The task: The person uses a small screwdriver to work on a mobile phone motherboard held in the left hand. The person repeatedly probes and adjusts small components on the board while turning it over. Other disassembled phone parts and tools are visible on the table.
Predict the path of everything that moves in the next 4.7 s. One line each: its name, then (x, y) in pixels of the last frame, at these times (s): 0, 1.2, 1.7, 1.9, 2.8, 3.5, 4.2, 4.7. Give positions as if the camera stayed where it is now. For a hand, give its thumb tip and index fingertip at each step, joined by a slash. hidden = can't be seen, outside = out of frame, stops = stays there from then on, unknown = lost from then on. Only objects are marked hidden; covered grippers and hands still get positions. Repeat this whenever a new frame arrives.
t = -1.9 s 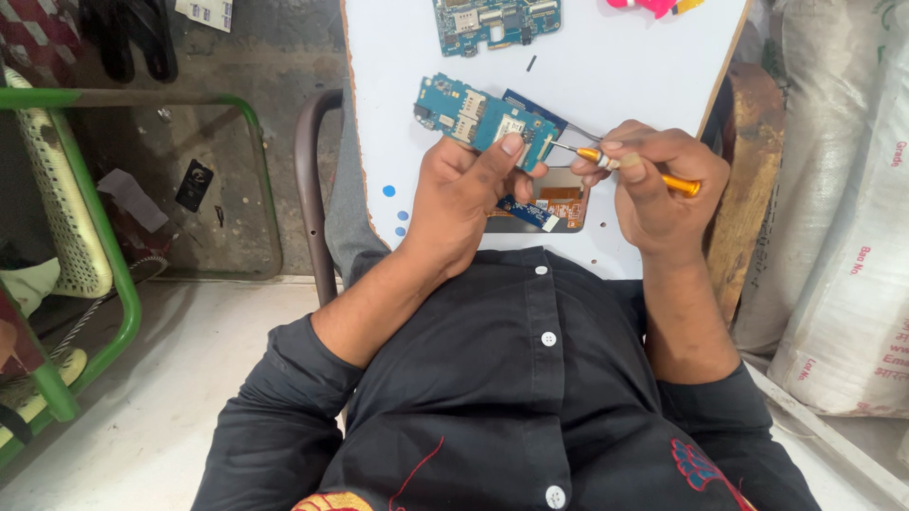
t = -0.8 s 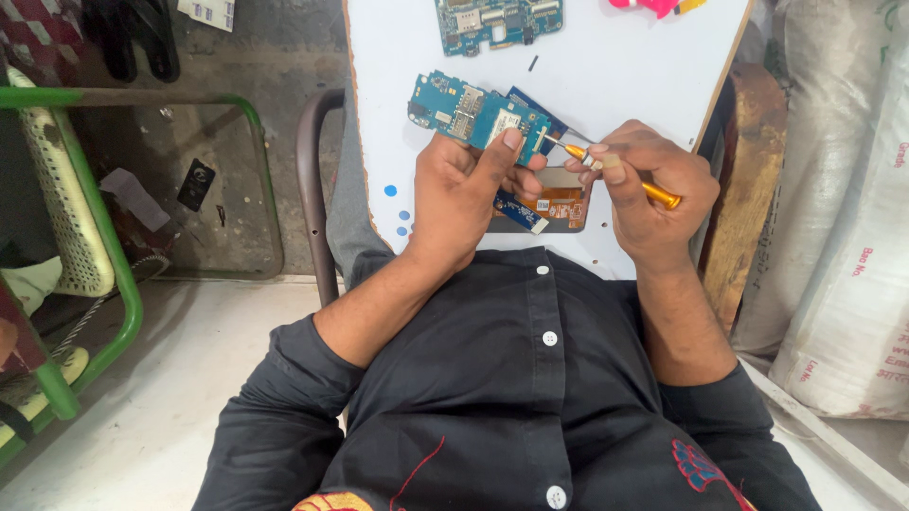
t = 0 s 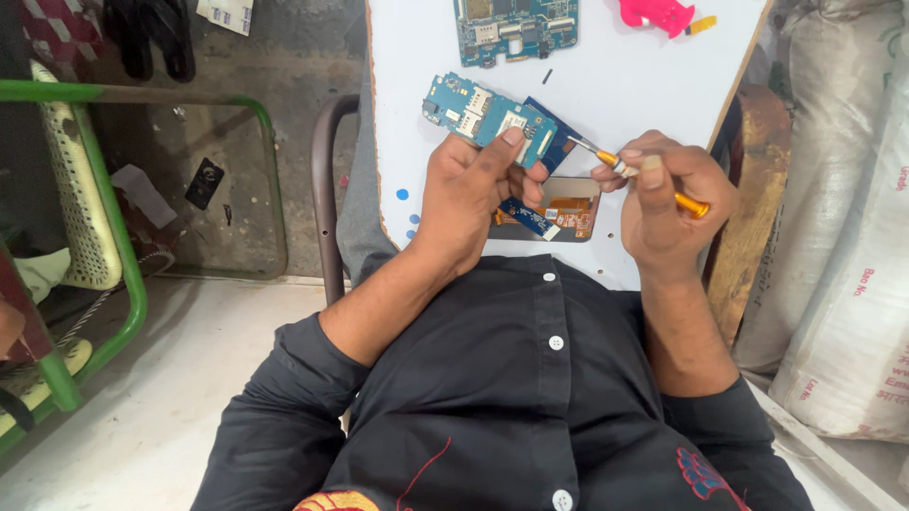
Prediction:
narrow teal phone motherboard: (490, 122) (493, 122) (491, 121) (490, 121) (496, 122) (491, 117) (502, 135) (533, 176)
small gold screwdriver: (641, 176) (624, 181) (620, 179) (619, 180) (621, 181) (636, 173) (655, 144) (647, 135)
left hand: (512, 132)/(526, 144) (519, 139)/(541, 161) (522, 140)/(539, 159) (525, 138)/(541, 167) (529, 142)/(540, 160) (515, 130)/(531, 148) (537, 150)/(555, 154) (562, 180)/(576, 145)
right hand: (653, 169)/(639, 161) (611, 178)/(607, 160) (607, 172)/(603, 157) (603, 171)/(601, 159) (616, 172)/(607, 161) (645, 169)/(637, 162) (672, 180)/(648, 139) (592, 169)/(601, 141)

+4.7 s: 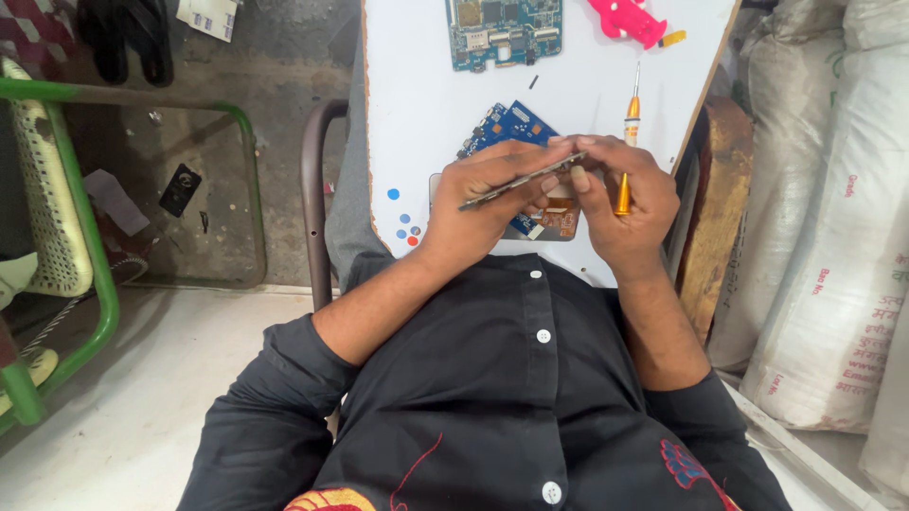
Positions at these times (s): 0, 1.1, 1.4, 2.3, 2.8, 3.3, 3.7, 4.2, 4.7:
narrow teal phone motherboard: (523, 180) (543, 209) (539, 211) (525, 177) (524, 176) (528, 177) (526, 168) (514, 170) (497, 166)
small gold screwdriver: (629, 142) (660, 180) (662, 228) (540, 301) (543, 294) (540, 295) (538, 288) (529, 285) (533, 272)
left hand: (550, 184)/(564, 150) (529, 252)/(545, 179) (527, 228)/(561, 166) (536, 188)/(527, 161) (539, 192)/(531, 167) (529, 186)/(540, 164) (520, 176)/(540, 161) (538, 181)/(520, 160) (531, 177)/(487, 177)
right hand: (578, 173)/(586, 147) (593, 219)/(615, 191) (654, 263)/(651, 176) (526, 300)/(510, 278) (528, 293)/(517, 283) (525, 299)/(520, 281) (522, 285)/(517, 274) (511, 286)/(503, 269) (545, 278)/(501, 270)

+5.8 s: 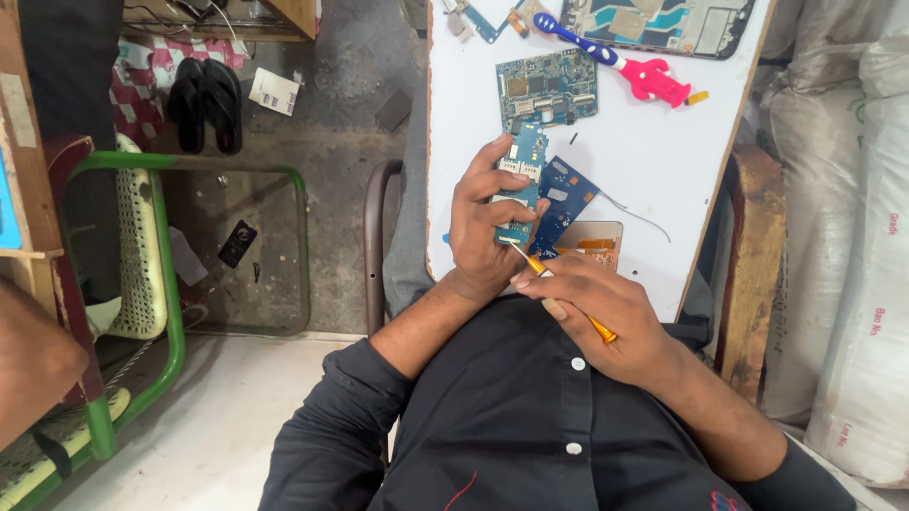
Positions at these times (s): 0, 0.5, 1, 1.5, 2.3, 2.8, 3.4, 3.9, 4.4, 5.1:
narrow teal phone motherboard: (520, 182) (544, 187) (525, 184) (510, 184) (517, 184) (535, 182) (525, 199) (531, 197) (536, 181) (531, 193)
small gold screwdriver: (561, 290) (570, 273) (565, 284) (567, 280) (594, 253) (586, 264) (588, 266) (592, 266) (594, 273) (585, 288)
left hand: (552, 205)/(525, 211) (563, 225)/(538, 221) (545, 211)/(526, 219) (530, 212)/(522, 221) (548, 220)/(534, 234) (547, 224)/(540, 226) (555, 211)/(539, 199) (546, 222)/(538, 176) (522, 204)/(514, 147) (497, 172)/(563, 174)
right hand: (549, 303)/(531, 285) (573, 282)/(542, 276) (547, 294)/(532, 275) (557, 280)/(535, 275) (612, 227)/(569, 250) (583, 252)/(554, 239) (580, 269)/(566, 242) (578, 267)/(571, 244) (577, 269)/(578, 250) (566, 286)/(564, 268)

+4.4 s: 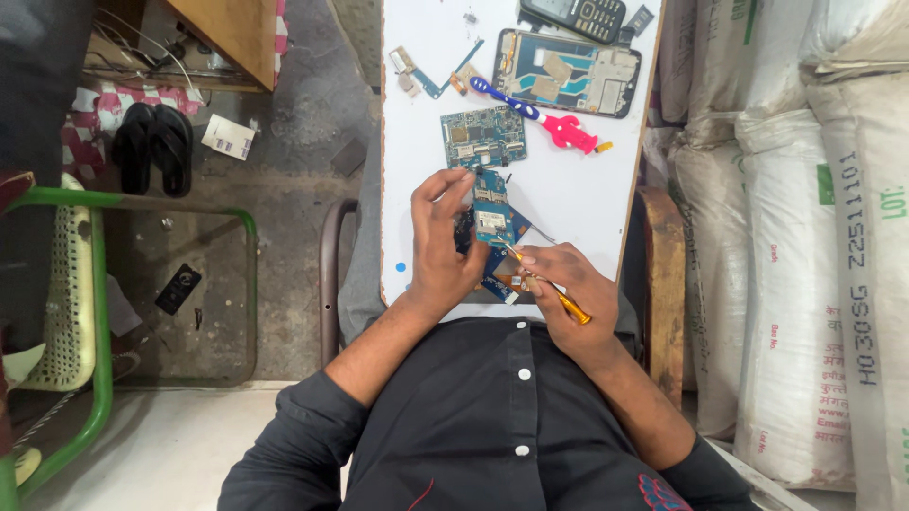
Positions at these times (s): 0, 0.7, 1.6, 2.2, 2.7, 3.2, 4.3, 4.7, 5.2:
narrow teal phone motherboard: (490, 206) (485, 214) (467, 202) (476, 202) (469, 203) (472, 201) stops
small gold screwdriver: (543, 280) (537, 293) (540, 270) (551, 261) (543, 270) (554, 263) (560, 258) (561, 262) (560, 266)
left hand: (479, 227)/(470, 176) (457, 196)/(511, 199) (483, 216)/(485, 188) (491, 218)/(494, 193) (482, 213)/(489, 187) (486, 216)/(490, 193) (496, 218)/(502, 204) (490, 212)/(495, 195) (486, 211)/(497, 194)
right hand: (529, 278)/(528, 260) (520, 293)/(517, 276) (531, 273)/(524, 251) (547, 253)/(533, 244) (531, 270)/(525, 247) (544, 256)/(534, 242) (552, 255)/(536, 242) stops

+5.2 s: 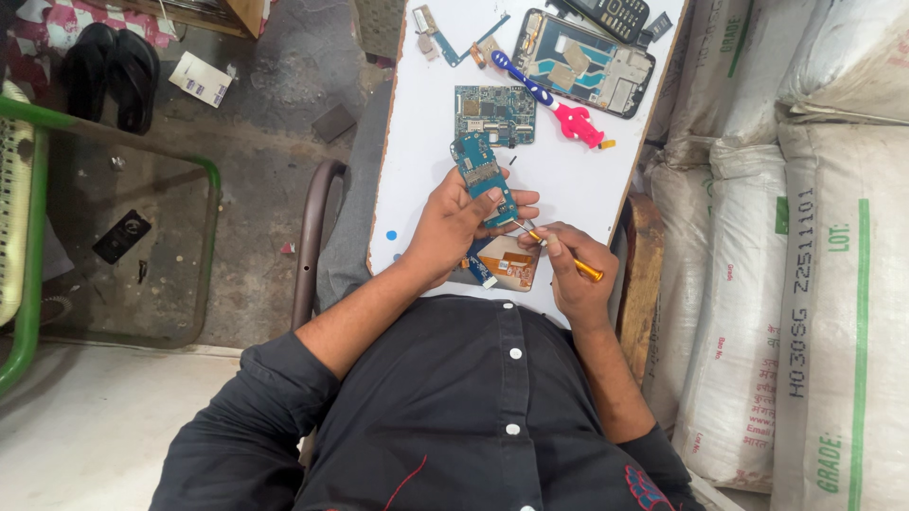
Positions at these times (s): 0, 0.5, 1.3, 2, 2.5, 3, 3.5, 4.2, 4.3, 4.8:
right hand: (551, 241)/(536, 232) (546, 241)/(533, 231) (537, 240)/(529, 225) (530, 246)/(523, 226) (535, 243)/(527, 224) (542, 235)/(527, 219) stops

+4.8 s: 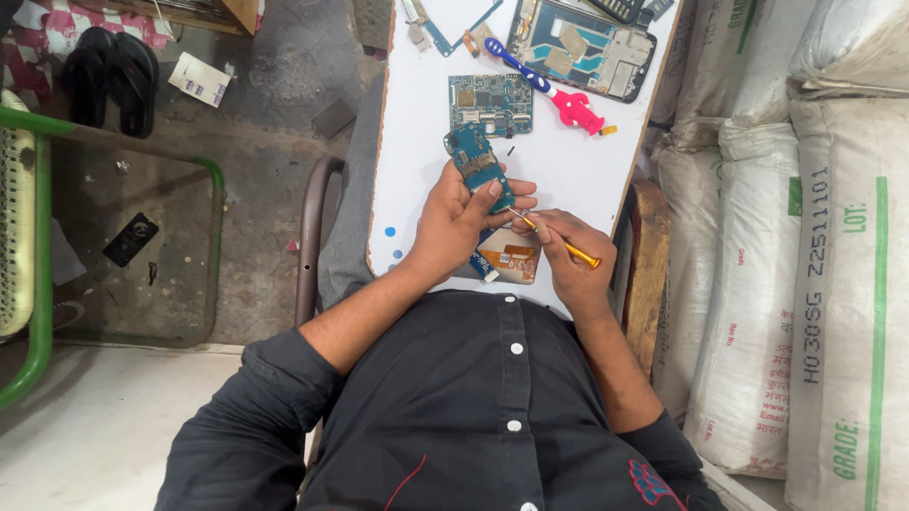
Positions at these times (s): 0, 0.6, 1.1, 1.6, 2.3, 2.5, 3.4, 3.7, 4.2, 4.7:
small gold screwdriver: (554, 237) (556, 234) (562, 233) (564, 229) (550, 243) (550, 243) (547, 240) (544, 241) (542, 242) (535, 243)
right hand: (541, 228)/(530, 215) (543, 228)/(528, 207) (552, 224)/(534, 209) (548, 224)/(542, 206) (529, 237)/(526, 221) (529, 238)/(525, 222) (528, 239)/(530, 226) (527, 242)/(527, 227) (524, 242)/(525, 229) (518, 242)/(521, 228)

